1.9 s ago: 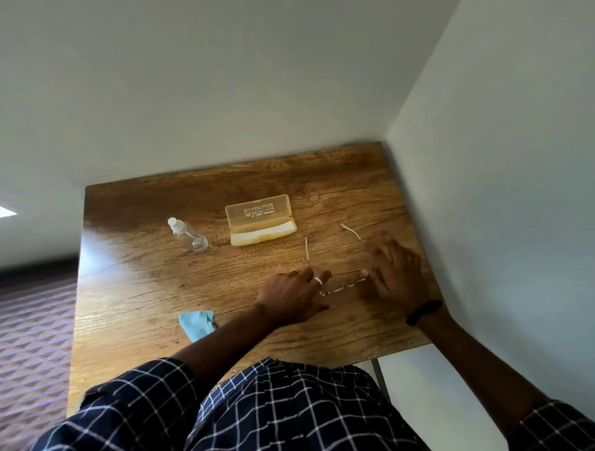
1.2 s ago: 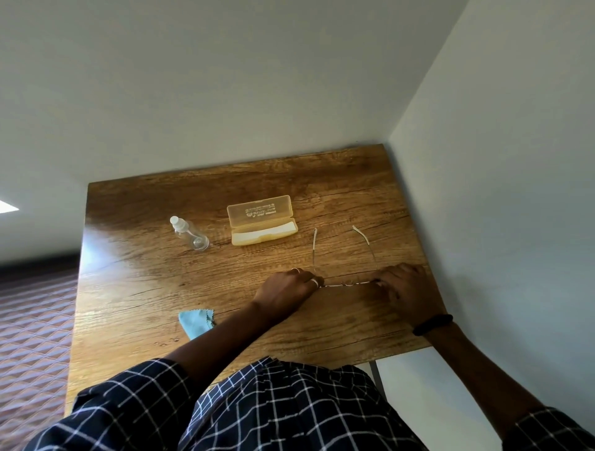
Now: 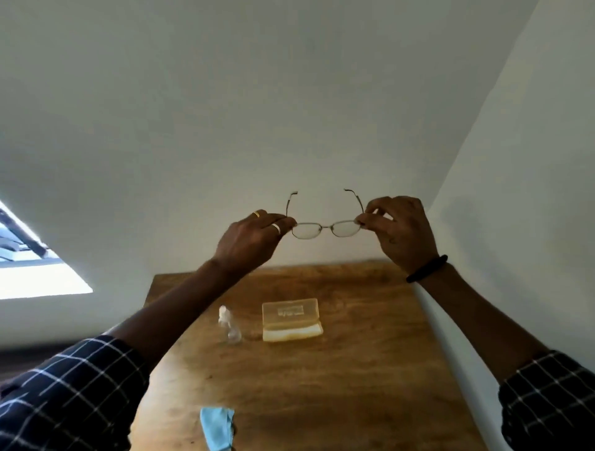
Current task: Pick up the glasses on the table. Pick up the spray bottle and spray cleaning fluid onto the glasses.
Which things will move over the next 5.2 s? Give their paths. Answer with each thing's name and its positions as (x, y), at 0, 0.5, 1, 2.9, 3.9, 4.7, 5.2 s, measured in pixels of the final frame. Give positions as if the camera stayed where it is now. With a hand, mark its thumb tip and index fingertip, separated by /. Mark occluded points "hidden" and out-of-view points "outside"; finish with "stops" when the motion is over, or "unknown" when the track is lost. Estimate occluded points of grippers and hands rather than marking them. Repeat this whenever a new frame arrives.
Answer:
thin metal-framed glasses: (326, 227) (286, 50) outside (185, 45) (181, 75) (260, 77) (276, 63)
small clear spray bottle with white nozzle: (230, 326) (230, 326) (230, 326) (230, 326) (216, 320) (238, 140) (245, 146)
left hand: (285, 229)/(290, 222) (217, 43)/(223, 26) outside (73, 36)/(77, 18) (79, 75)/(86, 62) (192, 92)/(189, 72) (203, 72)/(205, 52)
right hand: (366, 216)/(362, 218) (348, 50)/(342, 47) outside (207, 360)/(213, 311) (209, 330)/(205, 292) (211, 143)/(223, 63) (214, 144)/(219, 68)

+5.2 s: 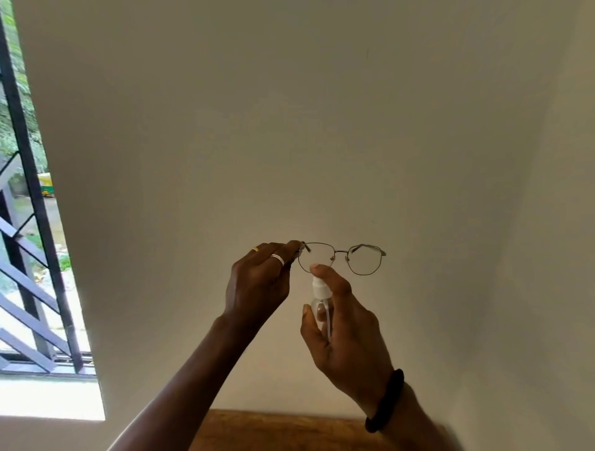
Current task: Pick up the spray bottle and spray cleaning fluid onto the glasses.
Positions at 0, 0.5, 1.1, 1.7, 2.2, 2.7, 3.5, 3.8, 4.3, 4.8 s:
thin metal-framed glasses: (340, 253) (349, 259) (351, 261) (358, 260) (358, 262) (360, 274) (380, 270) (378, 274) (389, 276) (421, 285)
small clear spray bottle with white nozzle: (323, 315) (334, 327) (361, 325) (406, 340) (409, 335) (393, 297) (414, 272) (420, 275) (431, 280) (435, 322)
left hand: (288, 253)/(293, 242) (297, 257)/(302, 245) (295, 261)/(303, 247) (303, 257)/(309, 247) (303, 260)/(308, 250) (306, 267)/(318, 255) (341, 305)/(342, 306) (401, 311)/(415, 312) (395, 291)/(407, 289) (364, 280)/(375, 278)
right hand: (298, 309)/(312, 266) (307, 315)/(321, 277) (332, 314)/(356, 270) (376, 322)/(400, 287) (376, 317)/(417, 269) (374, 290)/(380, 276) (388, 267)/(402, 271) (384, 274)/(394, 270) (393, 278)/(400, 273) (421, 292)/(418, 293)

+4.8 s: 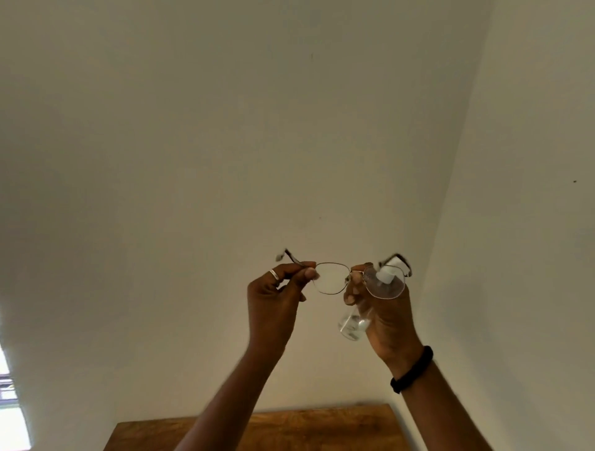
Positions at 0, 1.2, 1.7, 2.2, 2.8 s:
thin metal-framed glasses: (356, 273) (305, 247) (300, 240) (288, 248) (285, 245)
small clear spray bottle with white nozzle: (367, 305) (322, 339) (292, 295) (284, 309) (318, 310)
left hand: (308, 272)/(316, 269) (253, 248)/(260, 241) (249, 242)/(255, 231) (241, 248)/(244, 240) (233, 249)/(240, 239)
right hand: (354, 279)/(353, 280) (292, 341)/(316, 301) (265, 297)/(284, 251) (257, 312)/(274, 267) (292, 302)/(312, 268)

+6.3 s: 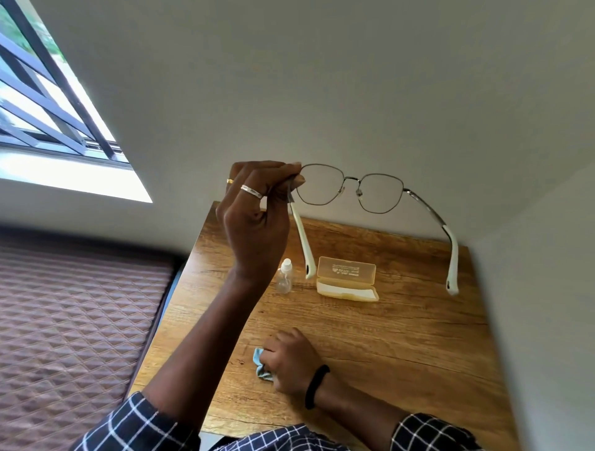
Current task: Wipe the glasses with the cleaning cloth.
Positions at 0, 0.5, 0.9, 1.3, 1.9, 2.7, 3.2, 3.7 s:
light blue cleaning cloth: (262, 364) (327, 290) (441, 224) outside outside outside hidden outside
right hand: (272, 375)/(269, 369) (331, 295)/(328, 286) (459, 230)/(463, 215) outside unknown

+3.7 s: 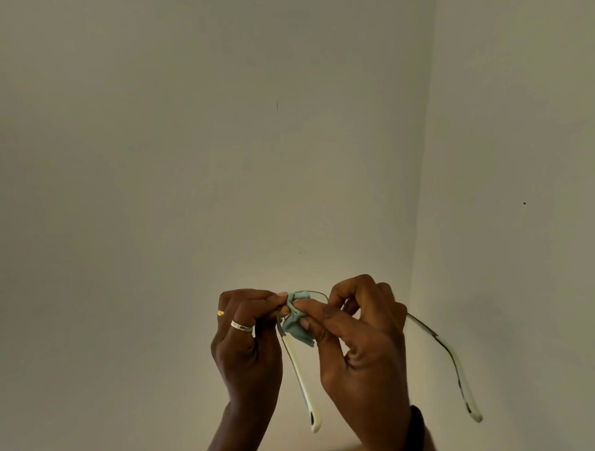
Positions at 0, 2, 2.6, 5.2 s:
thin metal-framed glasses: (336, 298) (349, 312) (342, 312) (320, 320)
light blue cleaning cloth: (297, 319) (326, 316) (320, 327) (345, 330)
left hand: (274, 303)/(281, 304) (289, 318)/(297, 318) (284, 313)/(292, 318) (262, 318)/(273, 320)
right hand: (307, 316)/(304, 294) (318, 307)/(333, 313) (316, 323)/(328, 327) (345, 335)/(347, 334)

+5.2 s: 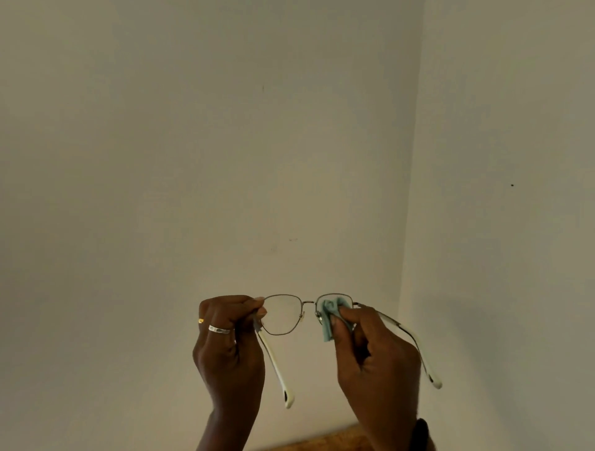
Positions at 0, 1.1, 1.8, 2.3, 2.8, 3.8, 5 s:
thin metal-framed glasses: (309, 305) (320, 362) (321, 381) (322, 385) (319, 384) (322, 387) (320, 381)
light blue cleaning cloth: (333, 313) (328, 380) (338, 391) (380, 357) (377, 378) (362, 365) (340, 399)
left hand: (250, 304)/(261, 305) (321, 398)/(317, 386) (326, 421)/(324, 412) (332, 404)/(326, 413) (324, 395)/(320, 408) (336, 408)/(329, 418) (331, 408)/(321, 421)
right hand: (333, 319)/(336, 317) (331, 373)/(327, 365) (341, 378)/(337, 379) (389, 344)/(377, 338) (379, 372)/(374, 365) (363, 363)/(354, 357) (332, 402)/(337, 392)

